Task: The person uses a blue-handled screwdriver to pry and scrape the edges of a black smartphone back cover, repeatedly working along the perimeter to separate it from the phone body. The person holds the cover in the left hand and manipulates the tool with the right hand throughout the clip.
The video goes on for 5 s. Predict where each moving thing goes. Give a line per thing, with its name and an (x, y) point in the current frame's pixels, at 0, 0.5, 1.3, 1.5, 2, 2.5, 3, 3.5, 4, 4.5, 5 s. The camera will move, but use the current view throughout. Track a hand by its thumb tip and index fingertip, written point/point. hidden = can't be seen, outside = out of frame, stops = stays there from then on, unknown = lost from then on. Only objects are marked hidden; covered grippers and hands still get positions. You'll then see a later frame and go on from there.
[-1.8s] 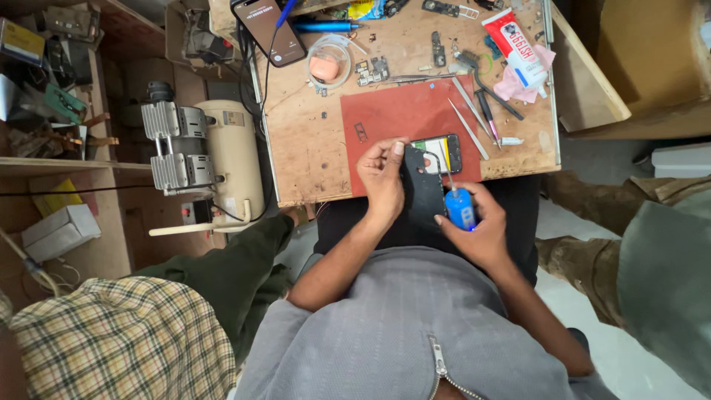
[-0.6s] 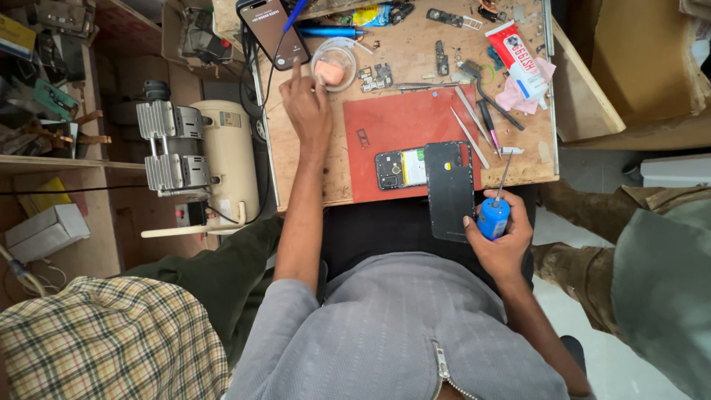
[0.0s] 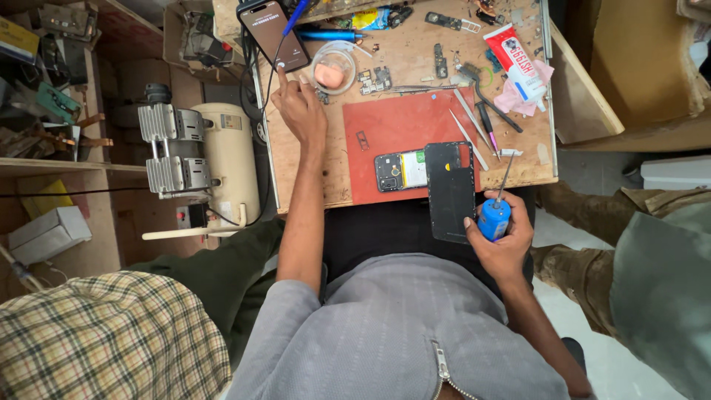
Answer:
black smartphone back cover: (451, 192) (451, 193) (414, 166) (412, 167) (413, 164) (415, 160) (412, 158) (417, 158) (422, 159) (424, 161) (427, 165)
blue-handled screwdriver: (494, 213) (494, 214) (475, 203) (440, 218) (438, 224) (437, 227) (433, 231) (436, 231) (439, 230) stops
left hand: (304, 78)/(310, 91) (317, 72)/(321, 80) (369, 154)/(420, 124) (366, 159)/(419, 125) (362, 158)/(417, 118) (363, 160)/(414, 121) (362, 166)/(405, 119) (363, 166)/(408, 119) (370, 168)/(415, 121) (372, 169)/(417, 123) (370, 167)/(420, 121)
right hand: (467, 220)/(490, 196) (467, 221)/(490, 197) (469, 212)/(481, 171) (440, 232)/(444, 191) (436, 236)/(438, 199) (435, 237)/(436, 201) (432, 243)/(433, 205) (434, 243)/(435, 204) (436, 243)/(438, 204) stops

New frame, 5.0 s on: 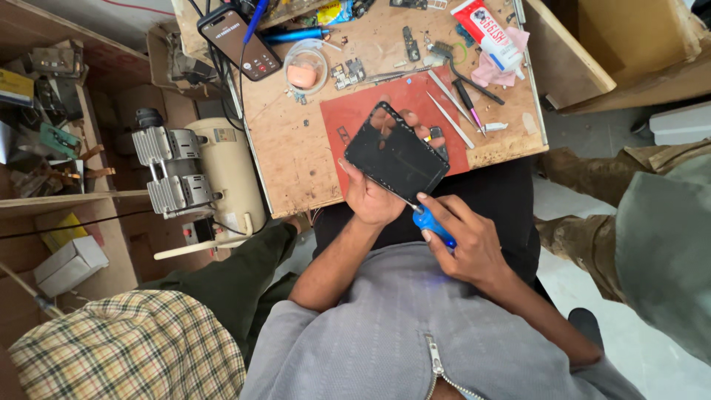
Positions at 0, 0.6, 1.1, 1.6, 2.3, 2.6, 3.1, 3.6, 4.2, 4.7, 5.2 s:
black smartphone back cover: (396, 153) (388, 153) (389, 153) (391, 153) (384, 152) (382, 151) (380, 149) (375, 149) (368, 144) (362, 141) (355, 140)
left hand: (338, 163)/(383, 110) (328, 156)/(375, 109) (330, 156)/(377, 105) (332, 152)/(381, 111) (326, 152)/(371, 108) (325, 154)/(369, 108) (323, 152)/(366, 103) (318, 149)/(360, 106) (309, 145)/(350, 100) (302, 144)/(341, 97) (296, 143)/(330, 93)
right hand: (427, 232)/(422, 194) (431, 233)/(425, 196) (431, 234)/(425, 197) (431, 232)/(425, 195) (433, 236)/(425, 199) (432, 234)/(428, 199) (433, 234)/(426, 199) (436, 238)/(428, 202) stops

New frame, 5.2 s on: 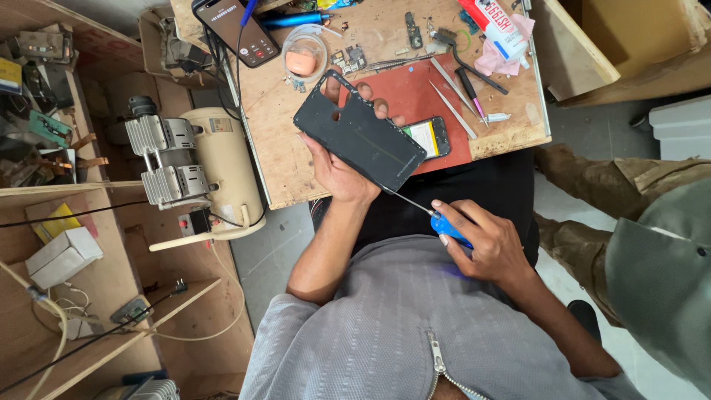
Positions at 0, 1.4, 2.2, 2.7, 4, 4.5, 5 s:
black smartphone back cover: (360, 131) (348, 127) stops
blue-handled screwdriver: (442, 223) (447, 217) (444, 220) (451, 210) (460, 200) stops
left hand: (298, 134)/(334, 82) (286, 139)/(313, 81) (285, 140)/(312, 84) (285, 141)/(314, 89) (286, 137)/(314, 84) (288, 136)/(317, 84) (290, 138)/(320, 86)
right hand: (444, 235)/(437, 200) (447, 230)/(442, 195) (446, 234)/(439, 199) (451, 221)/(449, 187) (459, 208)/(457, 176) stops

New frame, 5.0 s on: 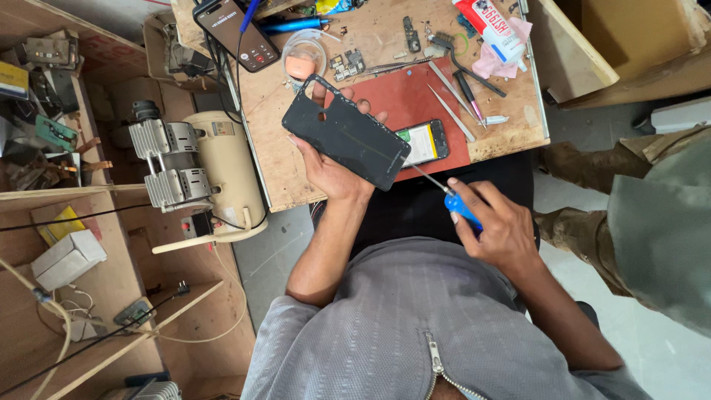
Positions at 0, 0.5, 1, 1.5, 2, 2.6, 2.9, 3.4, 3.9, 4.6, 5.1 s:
black smartphone back cover: (347, 132) (341, 134) (360, 216) (379, 229) (420, 183) (399, 138) stops
blue-handled screwdriver: (455, 204) (447, 211) (515, 221) (457, 230) (457, 162) (431, 146) (416, 154) (417, 159) stops
left hand: (287, 141)/(317, 91) (282, 143)/(310, 94) (278, 232)/(352, 164) (287, 257)/(340, 210) (406, 168)/(419, 131) (358, 133)/(377, 94) (352, 125)/(379, 91) (350, 130)/(377, 86) stops
right hand: (457, 215)/(453, 180) (449, 223)/(444, 188) (540, 228)/(510, 182) (473, 234)/(435, 200) (455, 171)/(450, 136) (429, 152)/(424, 122) (416, 160)/(410, 130) (420, 168)/(410, 141) stops

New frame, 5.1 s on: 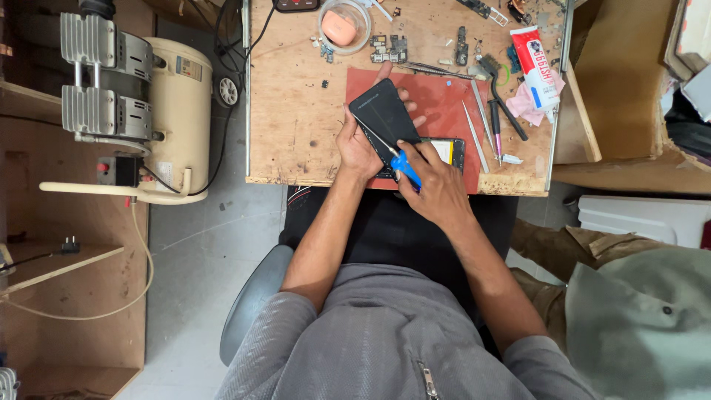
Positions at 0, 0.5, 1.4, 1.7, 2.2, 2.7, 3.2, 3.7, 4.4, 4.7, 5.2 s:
blue-handled screwdriver: (401, 163) (403, 171) (405, 171) (405, 173) (407, 177) (407, 178) (408, 182) (410, 185) stops
right hand: (400, 173)/(401, 141) (404, 183)/(402, 150) (404, 183)/(404, 150) (404, 183)/(406, 149) (406, 187)/(406, 156) (407, 190)/(407, 157) (408, 193)/(407, 162) stops

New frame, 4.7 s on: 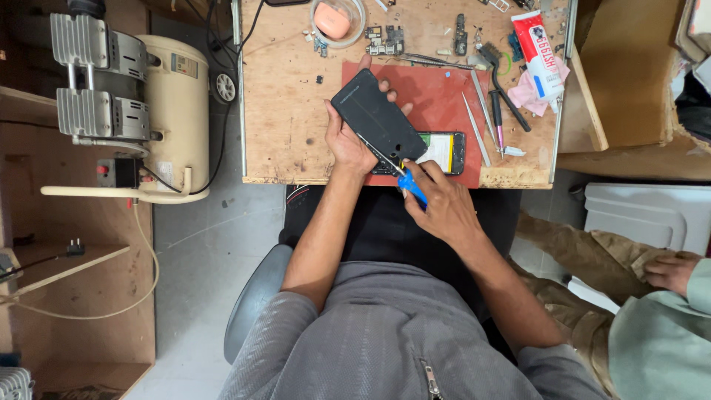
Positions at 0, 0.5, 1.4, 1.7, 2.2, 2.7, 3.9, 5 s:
blue-handled screwdriver: (407, 182) (405, 184) (401, 188) (408, 189) (410, 192) (411, 191) (415, 196) (420, 198)

